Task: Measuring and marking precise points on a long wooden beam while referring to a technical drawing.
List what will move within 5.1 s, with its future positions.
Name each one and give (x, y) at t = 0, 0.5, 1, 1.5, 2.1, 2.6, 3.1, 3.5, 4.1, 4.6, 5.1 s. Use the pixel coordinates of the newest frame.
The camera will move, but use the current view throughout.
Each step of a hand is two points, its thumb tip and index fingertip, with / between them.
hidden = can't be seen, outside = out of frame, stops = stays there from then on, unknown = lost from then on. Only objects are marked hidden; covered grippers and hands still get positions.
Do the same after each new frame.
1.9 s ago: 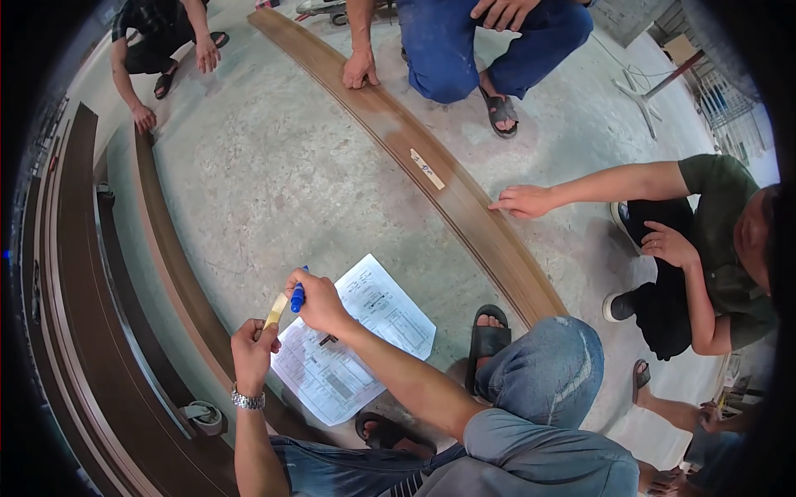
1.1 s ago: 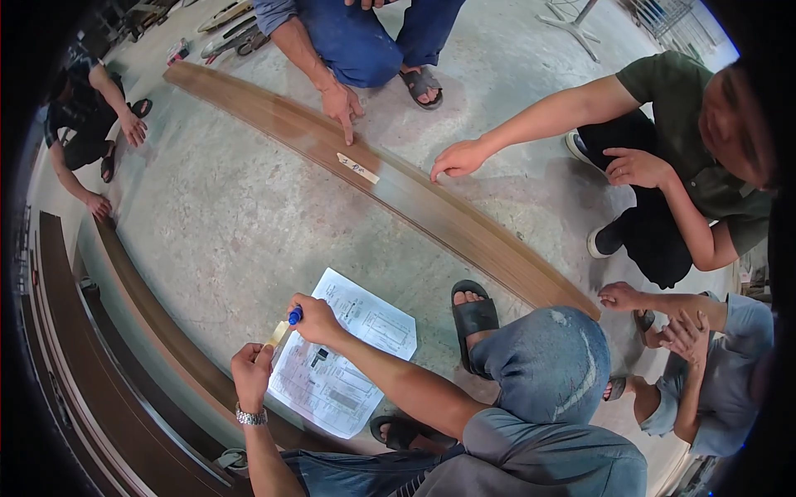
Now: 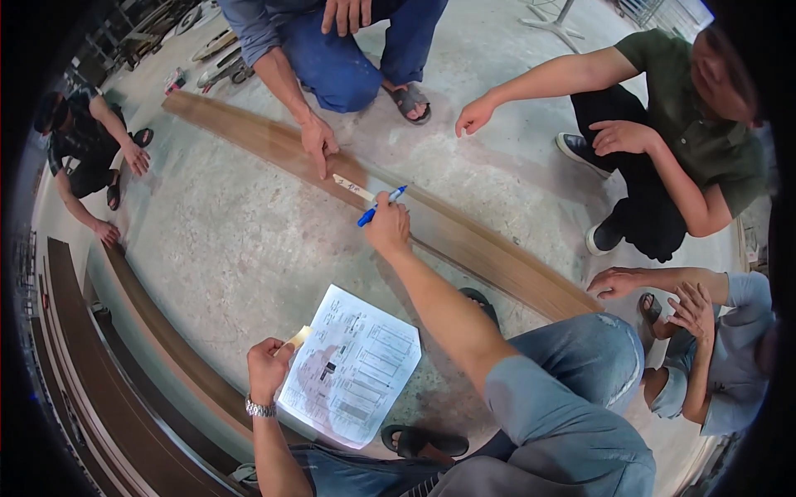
blue marker pen: (382, 206) (401, 206) (312, 296) (315, 298) stops
right hand: (372, 219)/(378, 201) (391, 217)/(402, 201) (310, 300)/(306, 292) (308, 306)/(308, 296) stops

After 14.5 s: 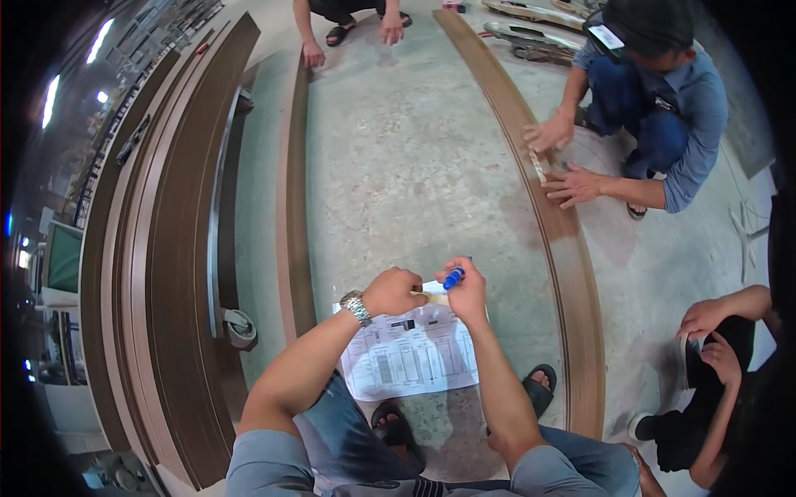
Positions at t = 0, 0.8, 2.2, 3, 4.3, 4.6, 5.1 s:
blue marker pen: (455, 276) (451, 276) (448, 277) (570, 250) (500, 202) (511, 253) (570, 260)
strip of masking tape: (434, 298) (428, 298) (425, 302) (428, 297) hidden hidden (469, 379)
left hand: (423, 300)/(415, 294) (419, 301)/(411, 295) (419, 305)/(411, 298) (417, 298)/(408, 296) (506, 328)/(507, 314) (529, 353)/(536, 345) (459, 384)/(451, 371)
right hand: (442, 277)/(447, 267) (443, 278)/(446, 265) (437, 278)/(443, 268) (555, 254)/(571, 248) (492, 218)/(501, 195) (500, 269)/(509, 246) (557, 267)/(570, 258)

